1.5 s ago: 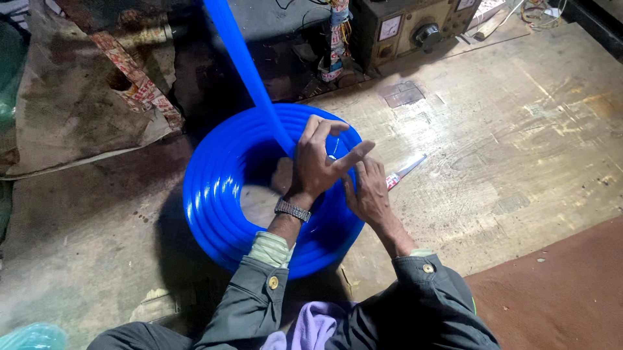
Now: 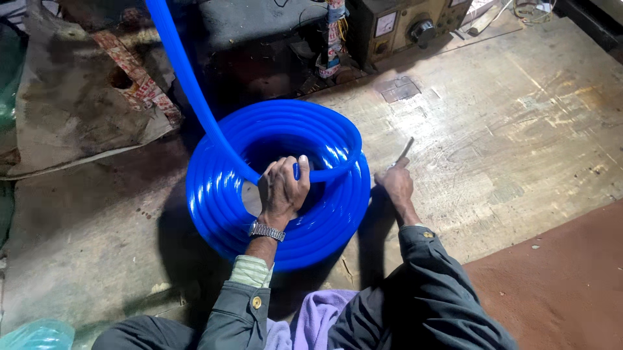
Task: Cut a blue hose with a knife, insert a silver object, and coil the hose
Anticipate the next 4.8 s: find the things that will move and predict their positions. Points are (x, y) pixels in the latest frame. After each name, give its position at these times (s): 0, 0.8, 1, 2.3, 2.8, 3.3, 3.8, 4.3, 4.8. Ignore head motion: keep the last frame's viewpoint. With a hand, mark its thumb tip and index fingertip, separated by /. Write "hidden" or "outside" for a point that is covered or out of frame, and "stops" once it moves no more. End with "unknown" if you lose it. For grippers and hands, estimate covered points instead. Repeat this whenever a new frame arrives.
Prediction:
large coil of blue hose: (278, 185) (268, 188) (264, 191) (269, 184) (269, 186) (274, 183) stops
loose length of blue hose: (200, 102) (197, 115) (188, 122) (277, 99) (244, 123) (254, 121) (231, 128) (201, 113) (219, 123)
knife with red and white taped handle: (401, 158) (329, 206) (304, 222) (337, 173) (340, 211) (371, 167) (360, 170) (345, 157) (351, 180)
left hand: (303, 151)/(299, 177) (279, 136)/(281, 165) (275, 133)/(280, 160) (348, 174)/(335, 141) (340, 170)/(340, 160) (321, 164)/(337, 186) (282, 154)/(302, 165) (221, 149)/(243, 163) (246, 176)/(256, 198)
right hand: (374, 174)/(400, 163) (322, 230)/(320, 220) (303, 247)/(298, 234) (324, 191)/(323, 190) (327, 227)/(325, 230) (357, 178)/(358, 178) (348, 181)/(363, 182) (333, 163)/(341, 154) (300, 178)/(299, 168)

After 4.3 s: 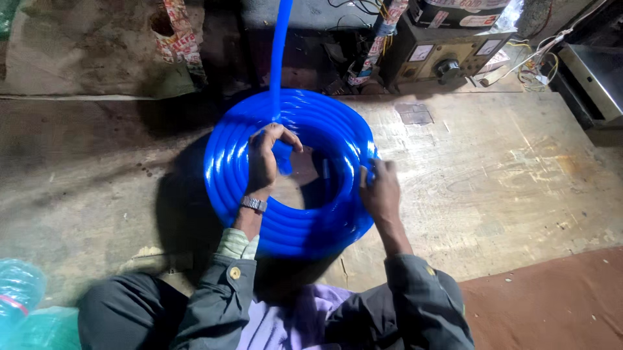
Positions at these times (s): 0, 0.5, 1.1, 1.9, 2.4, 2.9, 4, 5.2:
loose length of blue hose: (275, 87) (272, 102) (287, 114) (291, 114) (290, 118) (198, 86) (240, 99) (191, 146)
knife with red and white taped handle: (372, 165) (372, 187) stops
silver metal cylinder plug: (326, 169) (326, 164) (327, 157) (314, 175) (304, 188) (400, 199) (390, 206) (384, 207)
left hand: (284, 127)/(299, 146) (284, 159)/(289, 183) (320, 191)/(316, 177) (322, 199)/(318, 189) (328, 197)/(320, 182) (58, 20)/(105, 46) (222, 132)/(208, 143) (221, 133)/(219, 138)
right hand: (361, 168)/(369, 161) (311, 175)/(311, 165) (318, 142)/(324, 151) (295, 165)/(310, 172) (279, 192)/(288, 190) (392, 160)/(385, 177) (368, 160)/(367, 184) (372, 171)/(369, 192)

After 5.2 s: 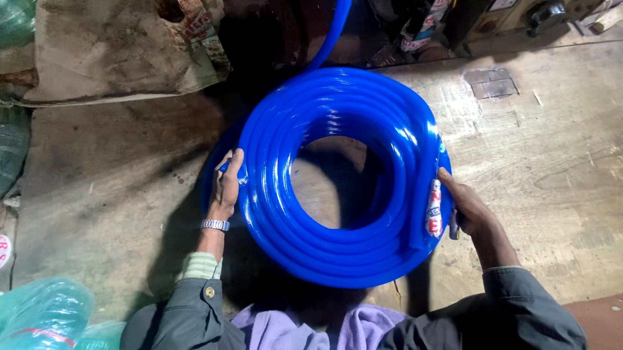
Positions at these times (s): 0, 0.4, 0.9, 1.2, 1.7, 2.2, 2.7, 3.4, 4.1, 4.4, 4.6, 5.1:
large coil of blue hose: (341, 179) (363, 179) (490, 168) (569, 179) (596, 161) (578, 151) (581, 149) (564, 145) stops
loose length of blue hose: (216, 157) (224, 156) (297, 113) (335, 120) (407, 137) (397, 132) (389, 133) (347, 122) (255, 74) (265, 136) (265, 128) (247, 121)
knife with red and white taped handle: (434, 198) (461, 196) outside outside outside outside outside outside outside outside outside hidden
silver metal cylinder plug: (454, 224) (481, 221) (617, 243) hidden hidden hidden hidden hidden (432, 170) (365, 177) (347, 177) (290, 134)
left hand: (247, 141)/(248, 141) (263, 153)/(257, 150) (411, 113)/(413, 106) (521, 112)/(498, 98) (562, 103)/(549, 81) (549, 100)/(538, 83) (541, 99)/(535, 84) (512, 96)/(513, 95) (334, 168)/(306, 169) (341, 173)/(344, 199) (323, 156)/(332, 164) (278, 129)/(289, 146)
right hand: (438, 175)/(432, 199) (451, 158)/(455, 190) (618, 175)/(589, 183) outside outside outside outside (605, 120)/(601, 117) (411, 141)/(405, 123) (347, 144)/(347, 132) (330, 137)/(330, 132) (273, 111)/(283, 102)

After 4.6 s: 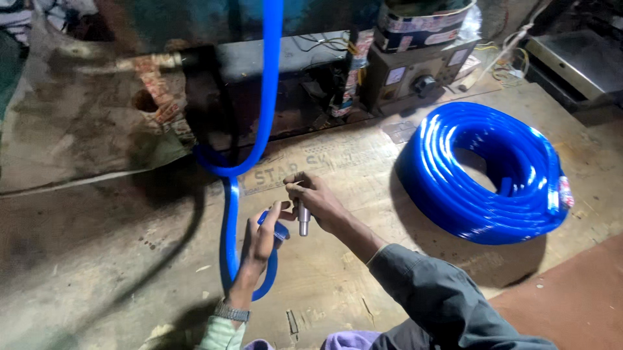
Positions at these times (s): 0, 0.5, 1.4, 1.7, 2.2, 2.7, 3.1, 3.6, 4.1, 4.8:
loose length of blue hose: (232, 185) (216, 182) (194, 186) (173, 185) (176, 187) (186, 187) (185, 189) (202, 190) (208, 191) (217, 188)
silver metal cylinder plug: (304, 216) (253, 187) (143, 99) (153, 103) (146, 105) (149, 102) (221, 185) (255, 207) (293, 221) (318, 210)
left hand: (281, 199)/(290, 207) (243, 186)/(253, 198) (176, 192)/(203, 198) (164, 188)/(188, 199) (165, 188)/(185, 199) (172, 189)/(190, 200) (177, 185)/(200, 196) (217, 182)/(235, 197) (251, 186)/(260, 209) (290, 201)/(295, 207)
right hand: (285, 186)/(285, 182) (237, 170)/(244, 164) (149, 102)/(147, 90) (154, 108)/(151, 98) (150, 106)/(146, 98) (159, 106)/(164, 93) (235, 186)/(238, 179) (266, 214)/(269, 197) (298, 230)/(294, 220) (314, 202)/(309, 208)

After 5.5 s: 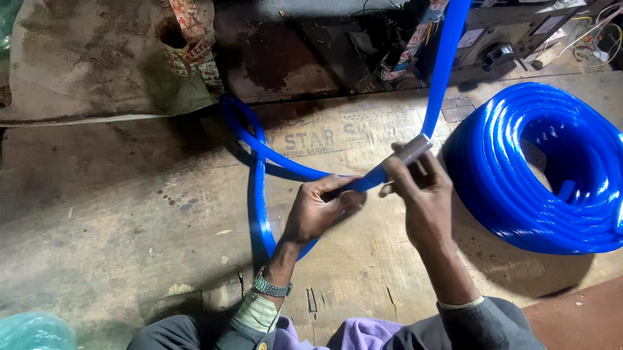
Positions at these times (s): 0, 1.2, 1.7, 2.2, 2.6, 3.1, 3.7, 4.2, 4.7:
loose length of blue hose: (263, 156) (316, 200) (315, 290) (287, 267) (309, 244) (298, 203) (300, 201) stops
silver metal cylinder plug: (412, 151) outside (506, 43) (410, 197) (425, 228) (440, 173) (400, 225) (378, 198) (348, 187)
left hand: (361, 193)/(363, 175) (327, 66)/(311, 62) (270, 177)/(272, 159) (263, 192)/(260, 182) (322, 201)/(313, 193) (289, 191)/(277, 191) (266, 178)/(271, 182) (278, 176)/(275, 185) (263, 183)/(253, 173)
right hand: (389, 160)/(398, 144) outside (471, 56)/(474, 37) (391, 226)/(393, 208) (391, 238)/(405, 242) (414, 171)/(417, 177) (385, 225)/(381, 219) (350, 206)/(359, 206) (351, 210)/(354, 205)

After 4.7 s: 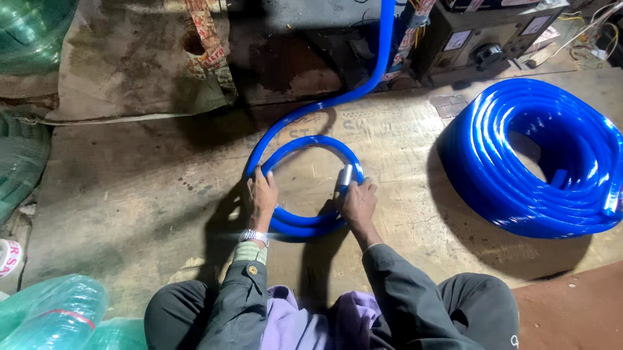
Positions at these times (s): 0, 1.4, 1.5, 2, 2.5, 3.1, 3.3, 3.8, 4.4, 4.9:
loose length of blue hose: (304, 185) (330, 199) (331, 200) (327, 196) (327, 196) (326, 190) (326, 190) (328, 188) (339, 191) (340, 195)
silver metal cylinder plug: (346, 176) (361, 168) (359, 167) (347, 164) stops
left hand: (270, 173)/(261, 165) (299, 183)/(286, 173) (301, 186)/(289, 176) (295, 191)/(280, 180) (284, 204)/(265, 193) (275, 189)/(259, 178) (273, 180)/(261, 173) (283, 175)/(277, 163) (322, 154)/(353, 152) (405, 233)/(399, 229)
right hand: (348, 195)/(351, 192) (379, 194)/(381, 188) (376, 193)/(378, 184) (368, 185)/(371, 178) (370, 185)/(373, 180) (372, 170)/(379, 156) (393, 109)/(431, 84) (468, 102)/(477, 93) (361, 209)/(351, 190) (382, 183)/(398, 177)

